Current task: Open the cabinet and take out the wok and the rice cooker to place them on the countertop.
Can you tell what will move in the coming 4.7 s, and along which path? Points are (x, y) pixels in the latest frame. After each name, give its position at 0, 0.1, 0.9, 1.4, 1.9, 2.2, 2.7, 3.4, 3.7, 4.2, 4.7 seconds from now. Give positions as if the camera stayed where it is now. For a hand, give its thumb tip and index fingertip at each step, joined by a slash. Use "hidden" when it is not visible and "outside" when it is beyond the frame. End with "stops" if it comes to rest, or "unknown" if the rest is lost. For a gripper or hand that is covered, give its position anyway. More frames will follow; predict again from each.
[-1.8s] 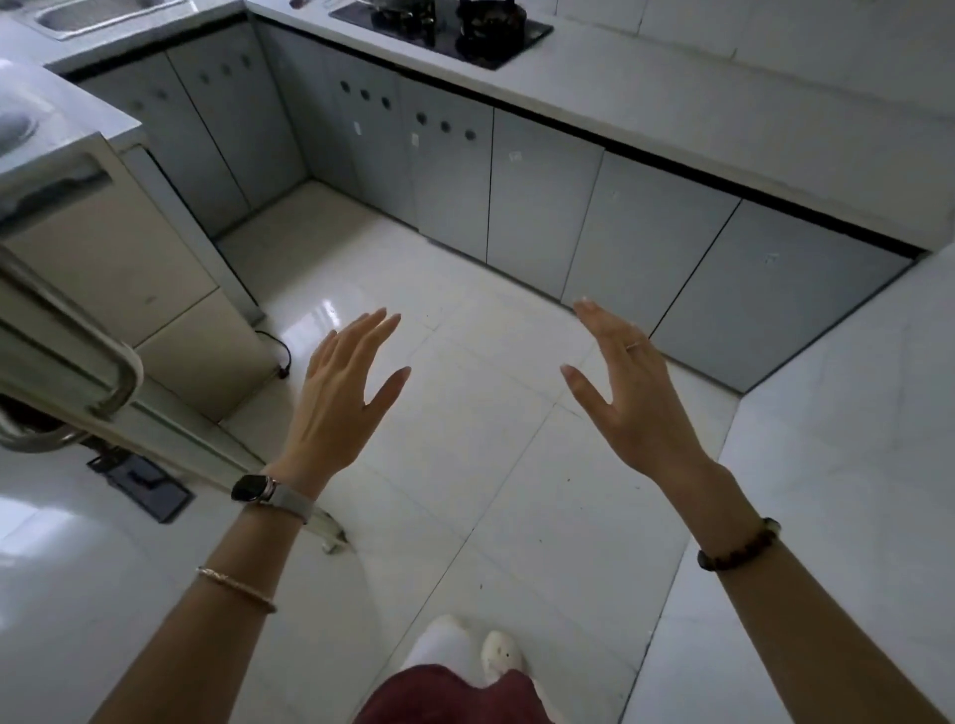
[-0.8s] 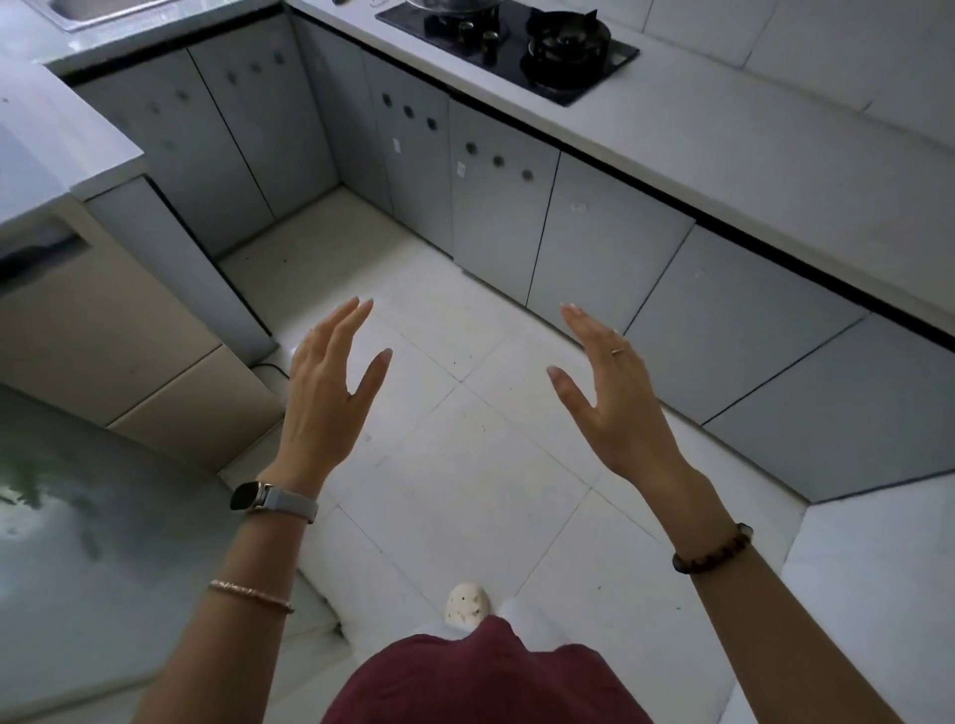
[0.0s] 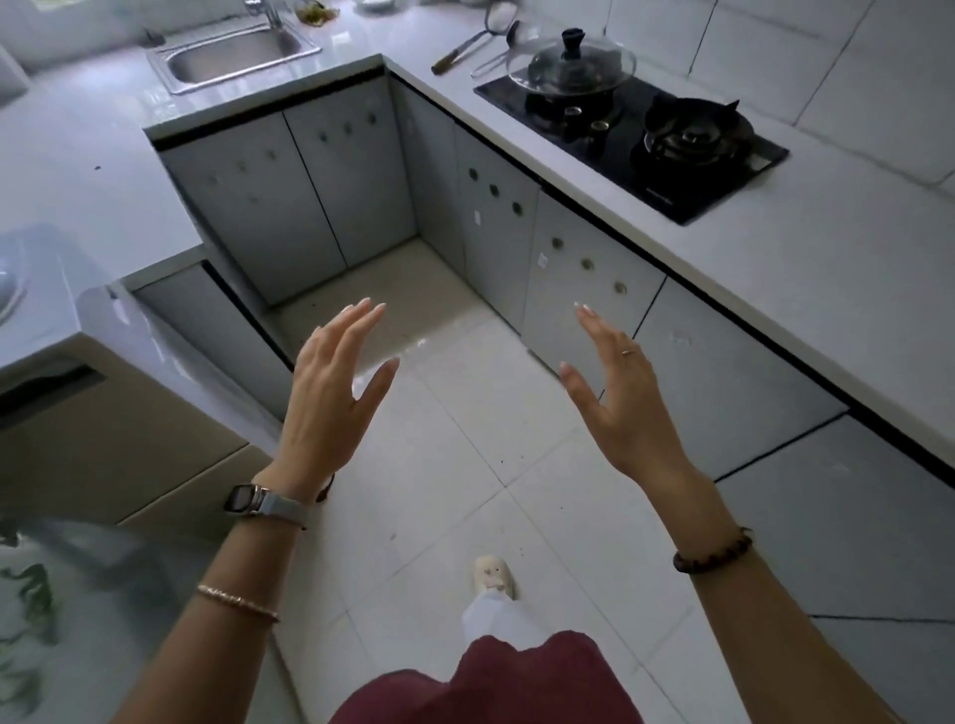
gray cabinet door with three vents: (579, 303) (579, 303) (579, 303) (579, 303) (579, 303) (579, 303) (591, 298) (591, 298) (582, 309) (571, 334) (592, 390)
left hand: (392, 360)/(376, 310) (392, 326)/(375, 279) (390, 133)/(387, 103) (434, 82)/(442, 59) (486, 130)/(496, 120) (496, 146)/(506, 137) (494, 147)/(504, 140) (476, 146)/(490, 142) (478, 162)/(494, 160) (487, 214)/(505, 215) (521, 271)/(542, 275)
right hand: (563, 363)/(580, 308) (555, 322)/(570, 269) (489, 160)/(506, 130) (511, 105)/(531, 95) (553, 196)/(546, 198) (560, 203)/(553, 203) (562, 196)/(558, 193) (557, 194)/(552, 199) (539, 217)/(531, 223) (530, 274)/(516, 267) (601, 351)/(580, 360)

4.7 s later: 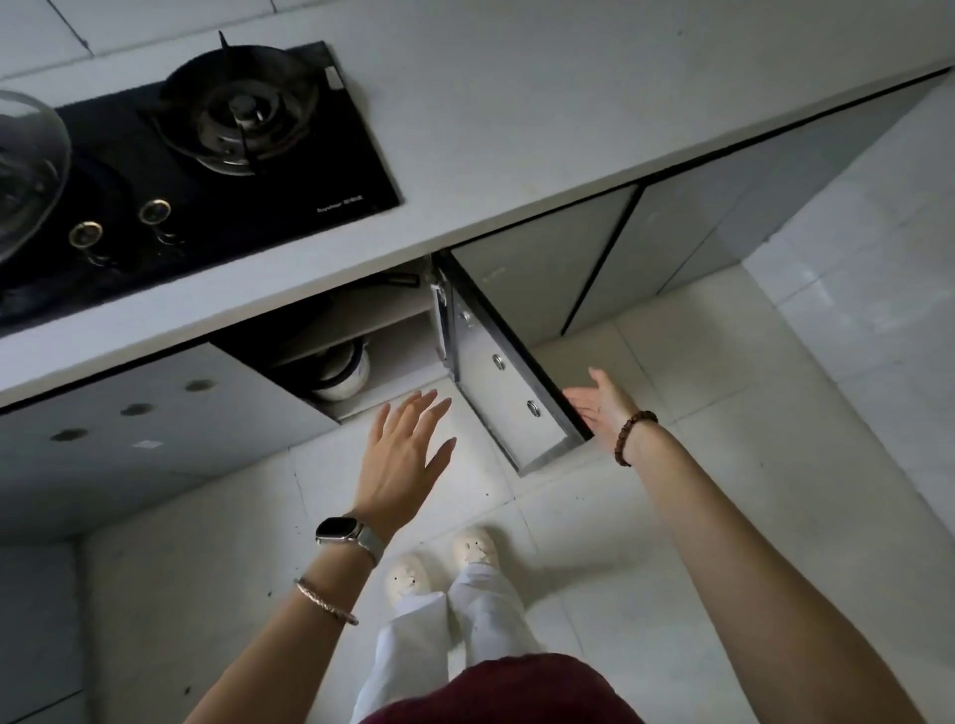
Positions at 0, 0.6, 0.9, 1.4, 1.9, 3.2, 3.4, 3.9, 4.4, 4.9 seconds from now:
gray cabinet door with three vents: (507, 376) (490, 364) stops
gray cabinet door with three vents: (157, 425) (157, 425) (157, 425) (157, 425) (170, 409) (127, 506) (120, 519) (111, 535) (102, 542) (96, 547)
left hand: (451, 437)/(445, 403) (450, 405)/(439, 371) (295, 383)/(296, 368) (86, 404)/(113, 390) (108, 375)/(136, 357) outside outside outside outside outside
right hand: (587, 373)/(563, 396) (554, 342)/(546, 335) (414, 334)/(411, 292) (182, 337)/(174, 303) (153, 310)/(146, 280) outside outside outside outside (125, 438)/(96, 394)

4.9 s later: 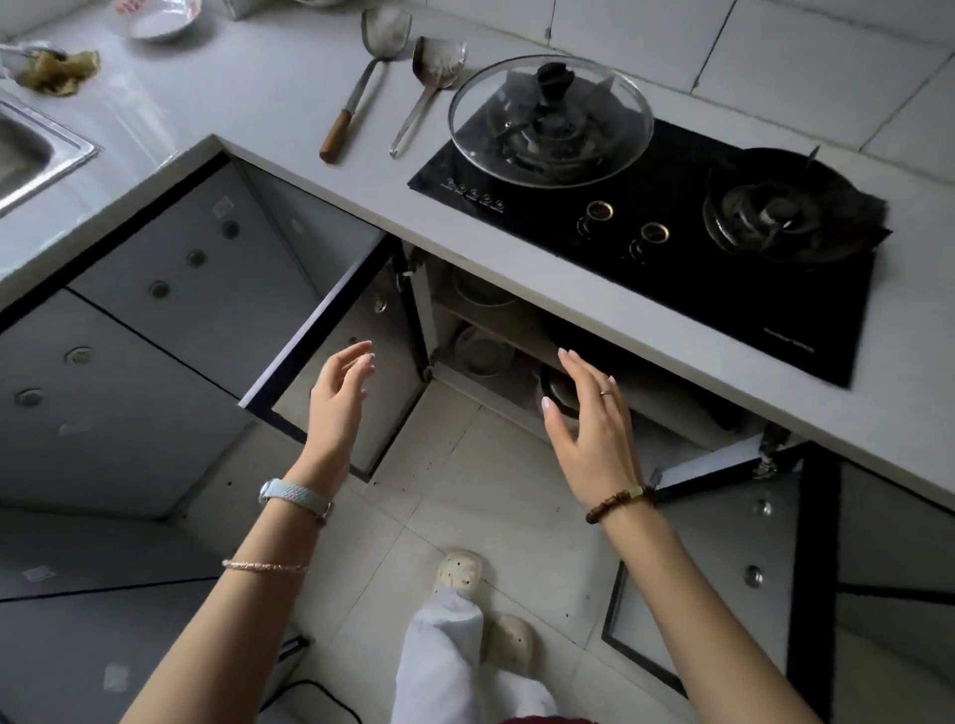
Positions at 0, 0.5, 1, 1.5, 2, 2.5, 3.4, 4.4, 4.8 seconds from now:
black wok with long handle: (594, 346) (594, 346) (594, 346) (594, 346) (603, 344) (606, 347) (560, 381) (459, 431) (429, 382)
left hand: (366, 357)/(372, 344) (535, 385)/(542, 374) (599, 390)/(611, 391) (614, 392)/(628, 393) (638, 390)/(647, 401) (641, 387)/(638, 398) (604, 448)/(603, 455) (565, 516)/(567, 531) (571, 501)/(572, 522)
right hand: (549, 397)/(562, 352) (645, 440)/(667, 411) (657, 433)/(677, 417) (681, 407)/(707, 392) (637, 416)/(645, 414) (619, 417)/(627, 424) (588, 477)/(598, 478) (561, 587)/(581, 590) (554, 597)/(580, 620)

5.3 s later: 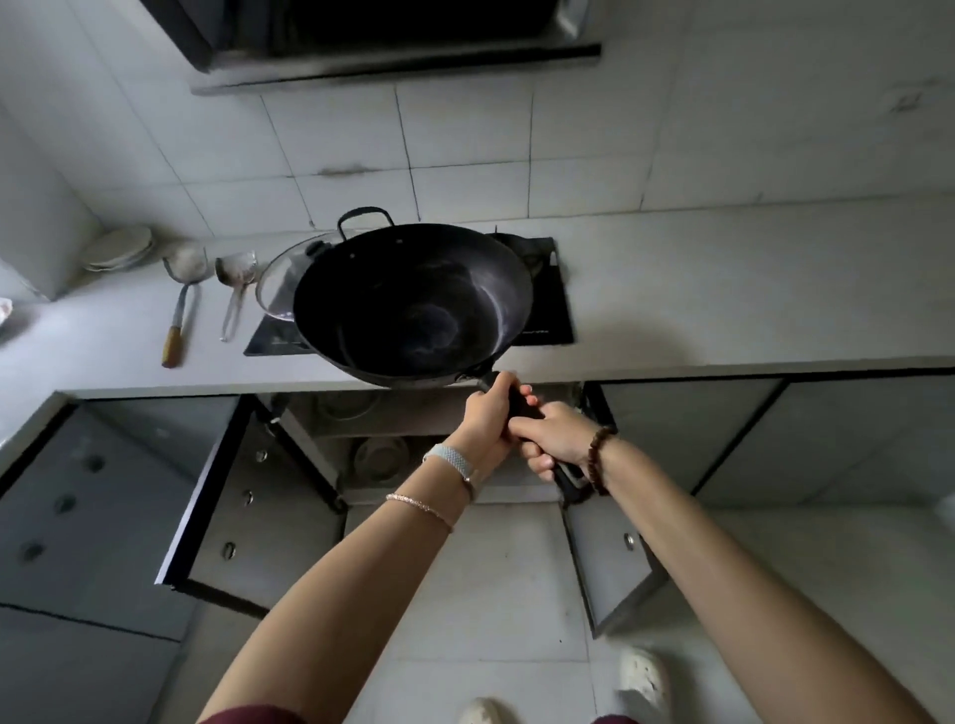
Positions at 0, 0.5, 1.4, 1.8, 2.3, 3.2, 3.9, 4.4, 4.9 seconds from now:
black wok with long handle: (413, 303) (600, 272) (650, 261) (651, 261) (645, 263) (651, 244) stops
left hand: (518, 377)/(521, 394) (707, 335)/(708, 337) (722, 297)/(719, 301) (721, 295)/(719, 299) (722, 300)/(721, 308) (640, 313)/(631, 304) (375, 433)/(363, 415) (314, 457)/(307, 444) (372, 463)/(368, 456)
right hand: (511, 431)/(521, 434) (699, 370)/(710, 372) (704, 318)/(705, 325) (702, 316)/(703, 324) (702, 324)/(701, 329) (706, 307)/(715, 285) (485, 397)/(491, 363) (416, 421)/(423, 393) (443, 444)/(445, 430)

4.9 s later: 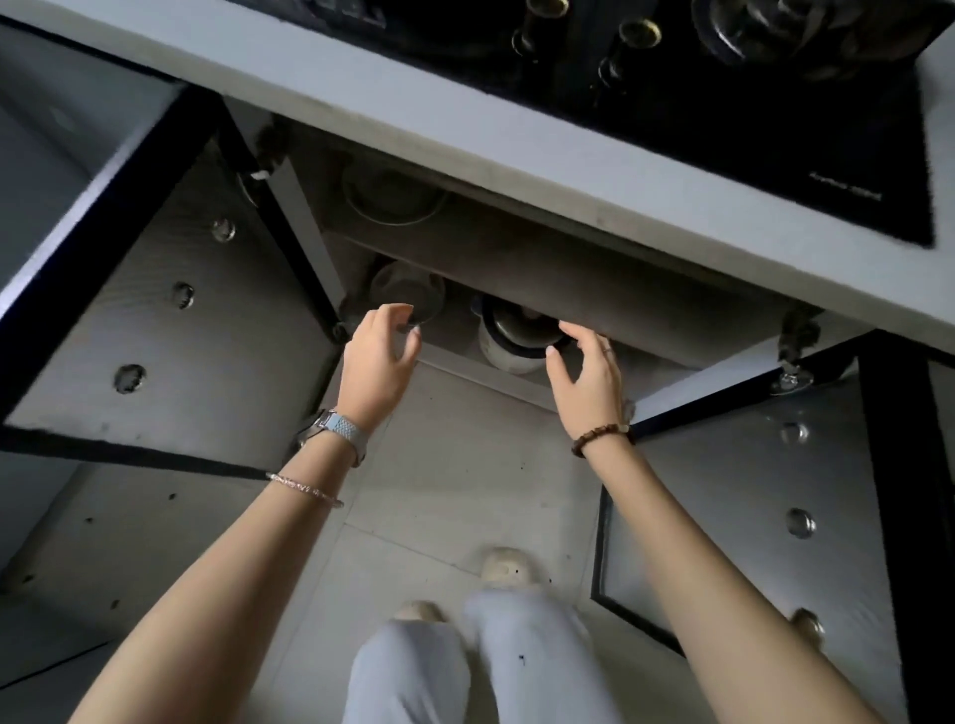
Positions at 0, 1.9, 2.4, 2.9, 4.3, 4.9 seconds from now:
white and purple rice cooker with metal lid: (519, 334) hidden (500, 371) (470, 408) outside outside

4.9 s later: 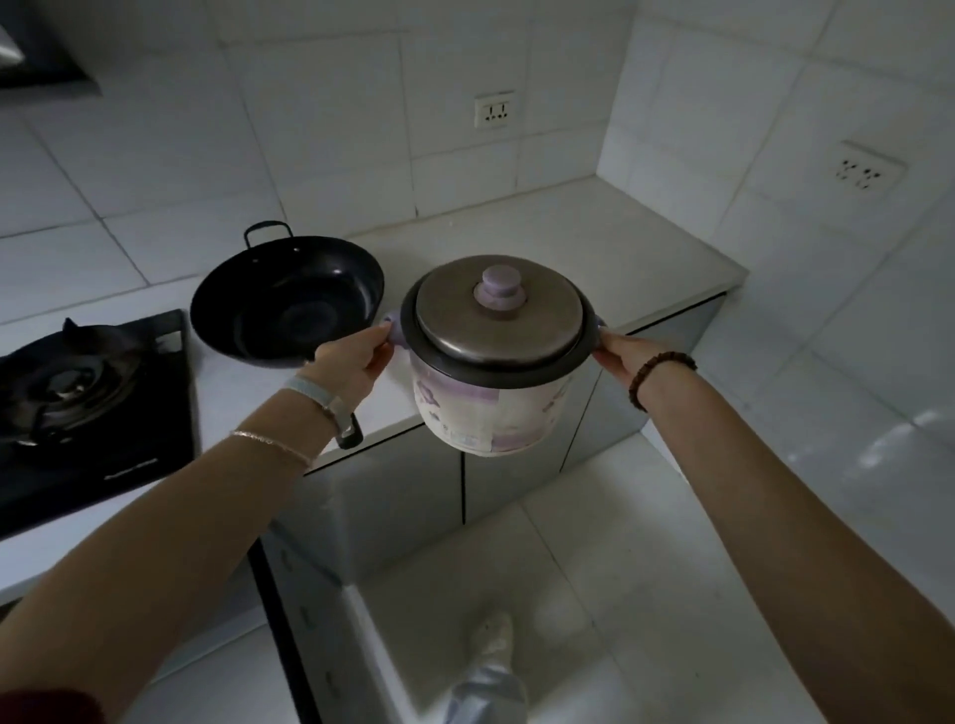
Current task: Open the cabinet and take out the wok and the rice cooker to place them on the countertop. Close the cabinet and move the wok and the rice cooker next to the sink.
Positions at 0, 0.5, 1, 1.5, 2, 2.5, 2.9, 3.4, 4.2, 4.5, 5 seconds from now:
gray cabinet door with three vents: (306, 627) (306, 627) (306, 627) (306, 627) (306, 627) (306, 627) (306, 627) (306, 627) (306, 627) (306, 627) (338, 611)
white and purple rice cooker with metal lid: (495, 351) (488, 313) (484, 286) (478, 281) stops

